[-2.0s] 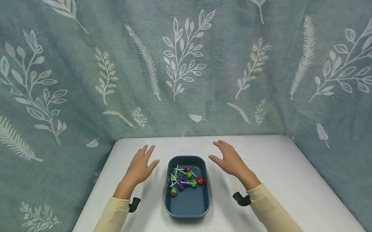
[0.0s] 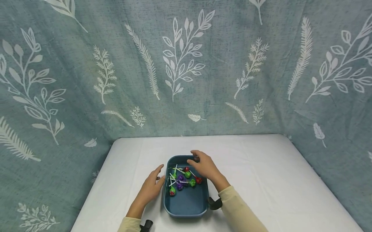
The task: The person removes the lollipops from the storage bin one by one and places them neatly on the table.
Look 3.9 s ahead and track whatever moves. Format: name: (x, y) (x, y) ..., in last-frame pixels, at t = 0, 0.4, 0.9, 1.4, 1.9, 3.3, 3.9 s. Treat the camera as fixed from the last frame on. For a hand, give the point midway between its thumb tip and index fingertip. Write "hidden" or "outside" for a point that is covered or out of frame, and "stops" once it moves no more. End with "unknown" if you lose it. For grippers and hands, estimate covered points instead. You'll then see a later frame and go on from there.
red lollipop with yellow stick: (187, 169) (187, 169) (187, 169) hidden hidden (187, 163) (199, 161)
right hand: (193, 154) (192, 156) (191, 160) (189, 164) (190, 164) (190, 162) (201, 159)

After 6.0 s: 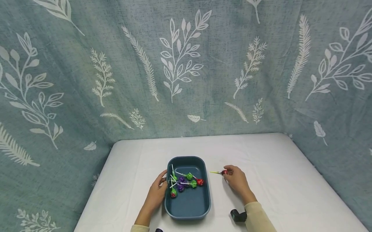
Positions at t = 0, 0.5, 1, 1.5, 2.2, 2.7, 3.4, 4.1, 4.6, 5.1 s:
green lollipop: (189, 176) (189, 176) (189, 176) (189, 176) (189, 176) (189, 176) (188, 176) (185, 174) (185, 170) (189, 165)
right hand: (228, 170) (226, 161) (218, 155) (206, 152) (196, 155) (192, 160) (191, 171) (189, 172) (188, 168) (193, 163)

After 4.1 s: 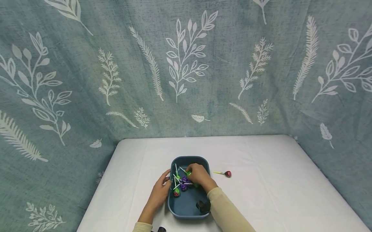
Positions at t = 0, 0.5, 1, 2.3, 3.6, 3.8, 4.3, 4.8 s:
green lollipop: (189, 173) (188, 169) (193, 165) (222, 167) (230, 179) stops
right hand: (192, 172) (191, 168) (197, 163) (224, 165) (235, 177) (235, 177) (236, 174) (228, 164)

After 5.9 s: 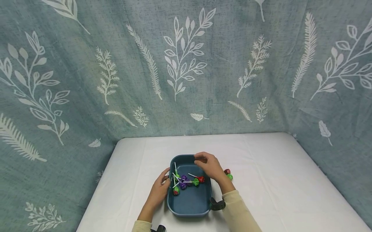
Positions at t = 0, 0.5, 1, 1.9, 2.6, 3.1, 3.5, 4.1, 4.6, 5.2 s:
purple lollipop: (184, 178) (184, 178) (184, 178) (184, 174) (188, 164) (197, 160) (207, 161) (221, 170) (228, 176) (231, 181)
right hand: (199, 158) (192, 159) (188, 167) (187, 175) (191, 163) (199, 158) (209, 160) (223, 167) (230, 173) (234, 180)

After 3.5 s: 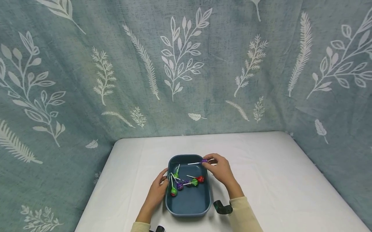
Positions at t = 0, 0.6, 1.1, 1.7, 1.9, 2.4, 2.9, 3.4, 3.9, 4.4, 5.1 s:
purple lollipop: (205, 161) (219, 169) (226, 175) (229, 181) stops
right hand: (207, 159) (221, 167) (228, 173) (232, 179) (232, 179) (232, 179) (233, 178) (231, 171) (217, 162) (204, 159) (191, 162)

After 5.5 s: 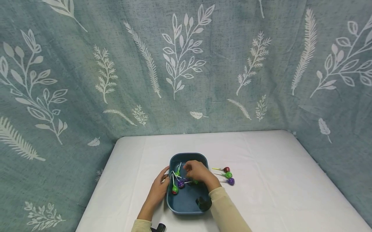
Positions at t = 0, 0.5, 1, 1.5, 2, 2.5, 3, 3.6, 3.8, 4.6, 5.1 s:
purple lollipop: (187, 180) (187, 180) (187, 180) (186, 175) (184, 172) (187, 167) (193, 167) (209, 167) (214, 168) (230, 182) (232, 187)
right hand: (190, 170) (191, 175) (193, 178) (191, 173) (189, 171) (191, 167) (196, 166) (211, 166) (216, 167) (232, 180) (234, 185)

